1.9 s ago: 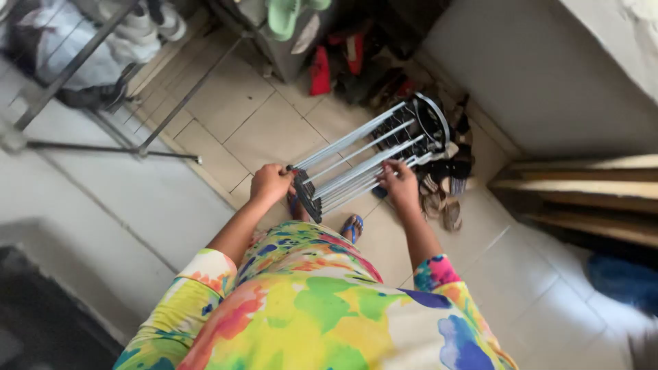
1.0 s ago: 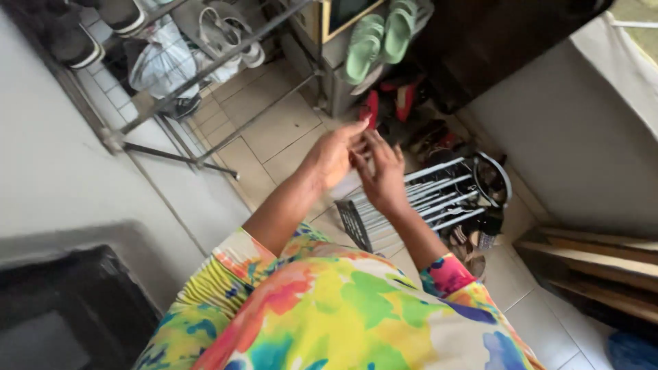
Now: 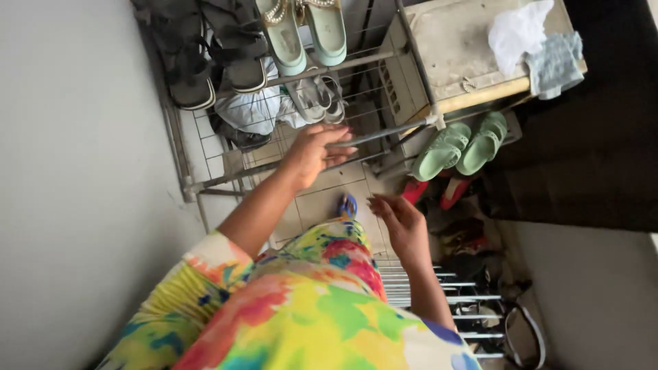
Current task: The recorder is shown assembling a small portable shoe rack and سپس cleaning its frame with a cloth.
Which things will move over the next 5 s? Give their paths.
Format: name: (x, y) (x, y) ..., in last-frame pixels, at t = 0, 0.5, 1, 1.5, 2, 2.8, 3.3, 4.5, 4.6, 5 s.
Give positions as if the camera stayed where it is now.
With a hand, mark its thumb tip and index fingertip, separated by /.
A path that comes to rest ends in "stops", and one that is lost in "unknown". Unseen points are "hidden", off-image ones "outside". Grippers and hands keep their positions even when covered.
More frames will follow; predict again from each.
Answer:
mint sandal with pearl straps (right foot): (326, 26) (326, 26) (343, 10) (345, 13) (370, 31) (525, 207) (572, 285) (488, 256) (480, 254) (505, 248)
left hand: (340, 129)/(345, 130) (323, 88)/(328, 90) (331, 62)/(332, 67) (332, 62)/(335, 65) (339, 68)/(341, 70) (507, 231)/(491, 217) (544, 290)/(523, 279) (461, 257)/(459, 257) (460, 255)/(457, 254) (478, 252)/(475, 256)
right hand: (383, 203)/(377, 196) (370, 75)/(373, 74) (338, 47)/(369, 34) (344, 49)/(371, 41) (378, 65)/(407, 56) (495, 245)/(512, 247) (547, 312)/(530, 302) (455, 259)/(450, 263) (447, 263)/(447, 267) (461, 263)/(458, 260)

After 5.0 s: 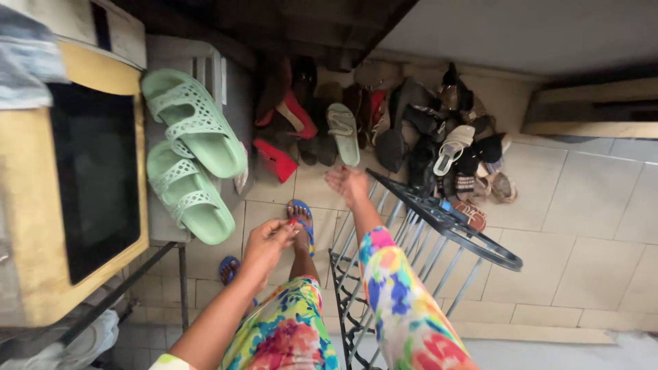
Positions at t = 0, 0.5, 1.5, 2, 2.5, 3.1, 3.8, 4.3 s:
left hand: (289, 228)/(298, 227) outside/(257, 358) outside outside outside outside outside outside
right hand: (344, 170)/(340, 167) (288, 227)/(262, 226) outside outside outside outside outside unknown

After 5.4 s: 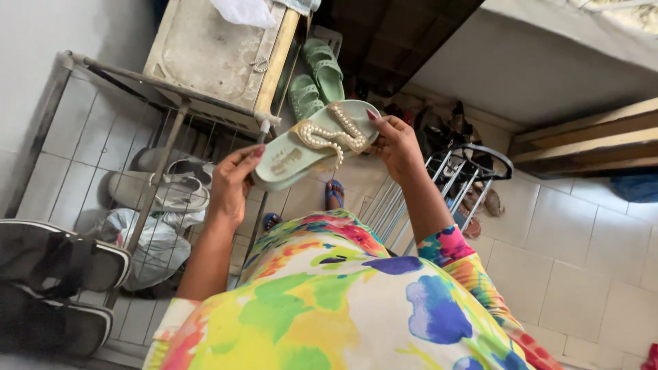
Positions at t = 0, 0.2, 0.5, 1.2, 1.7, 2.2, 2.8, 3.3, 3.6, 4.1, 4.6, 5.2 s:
mint sandal with pearl straps (left foot): (317, 144) (325, 147) (342, 145) (403, 133) (393, 136) (384, 129) (363, 123) stops
left hand: (257, 156)/(266, 148) (265, 142)/(267, 138) (282, 130)/(284, 126) (349, 135)/(351, 133) (378, 142)/(375, 139) (378, 145)/(374, 144) (372, 141)/(370, 138) (419, 102)/(423, 87) (431, 93)/(431, 62) (340, 130)/(325, 87) (81, 223)/(64, 218) (41, 260)/outside
right hand: (377, 118)/(374, 121) (387, 136)/(379, 134) (402, 155)/(395, 154) (415, 148)/(410, 149) (400, 143)/(397, 145) (385, 136)/(384, 136) (387, 137)/(383, 136) (389, 125)/(371, 117) (397, 110)/(378, 101) (338, 92)/(303, 96) (150, 162)/(145, 173) (42, 241)/(46, 235)

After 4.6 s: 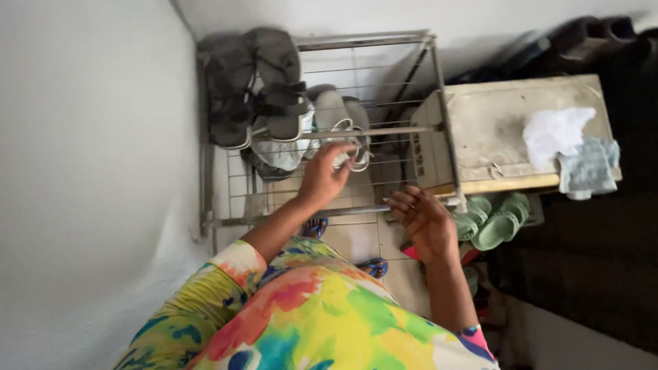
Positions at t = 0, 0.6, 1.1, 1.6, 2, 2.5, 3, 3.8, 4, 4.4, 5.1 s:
black strappy sandal with white trim (right foot): (280, 84) (280, 84) (275, 75) (274, 78) (307, 89) (399, 125) (500, 250) outside outside (556, 351) (518, 321)
left hand: (355, 162)/(354, 148) (275, 120)/(249, 99) (272, 120)/(257, 95) (263, 103)/(254, 91) (293, 119)/(280, 110) (364, 153)/(360, 137) (454, 252)/(451, 232) (533, 330)/(514, 314) (505, 327)/(492, 327) (498, 347)/(492, 332) (481, 327)/(473, 318)
right hand: (427, 195)/(408, 189) (308, 126)/(307, 123) (289, 124)/(297, 96) (286, 106)/(297, 96) (316, 117)/(328, 106) (390, 175)/(416, 163) (451, 279)/(449, 272) outside outside (504, 355)/(497, 349) (480, 322)/(476, 323)

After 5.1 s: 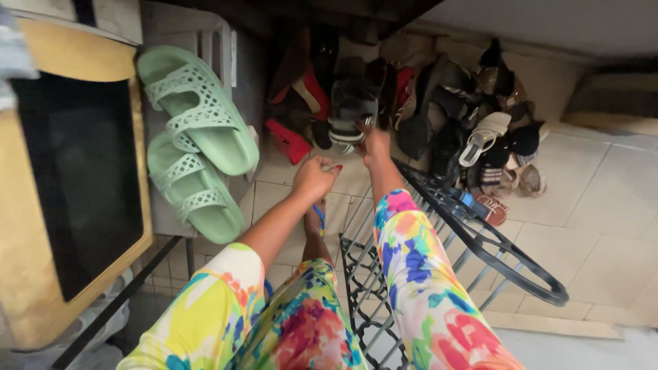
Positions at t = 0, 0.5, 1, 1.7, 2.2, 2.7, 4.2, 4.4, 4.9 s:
black strappy sandal with white trim (right foot): (353, 108) (337, 56) stops
left hand: (338, 169)/(329, 162) (332, 146)/(328, 137) (312, 169)/(309, 154) outside outside outside outside outside outside
right hand: (359, 122)/(359, 124) (356, 113)/(354, 106) (337, 155)/(336, 147) (209, 335)/(211, 309) outside outside outside outside outside

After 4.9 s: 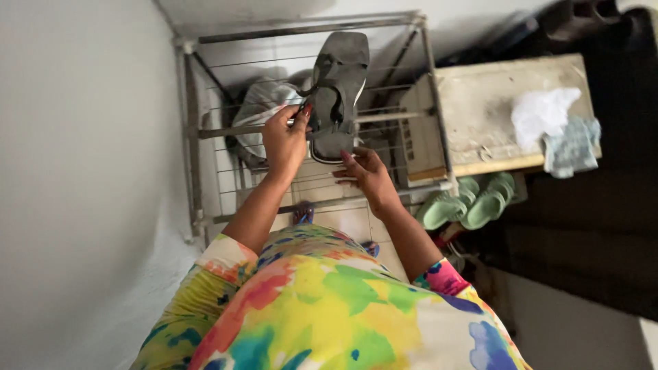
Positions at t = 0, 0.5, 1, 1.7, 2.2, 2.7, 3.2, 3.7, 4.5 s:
black strappy sandal with white trim (left foot): (337, 98) (406, 127) (470, 185) (500, 274) (474, 282) (450, 281) (444, 271) (435, 246) (435, 246)
left hand: (307, 109)/(305, 110) (393, 136)/(386, 137) (444, 199)/(442, 196) (512, 297)/(515, 280) (498, 305)/(500, 293) (488, 290)/(487, 284) (480, 281)/(482, 278) (507, 287)/(508, 282) (510, 306)/(535, 289)
right hand: (347, 155)/(347, 152) (408, 184)/(408, 175) (466, 239)/(466, 229) (506, 307)/(500, 302) (484, 301)/(476, 298) (457, 291)/(452, 287) (449, 281)/(446, 277) (487, 280)/(480, 267) (534, 322)/(523, 303)

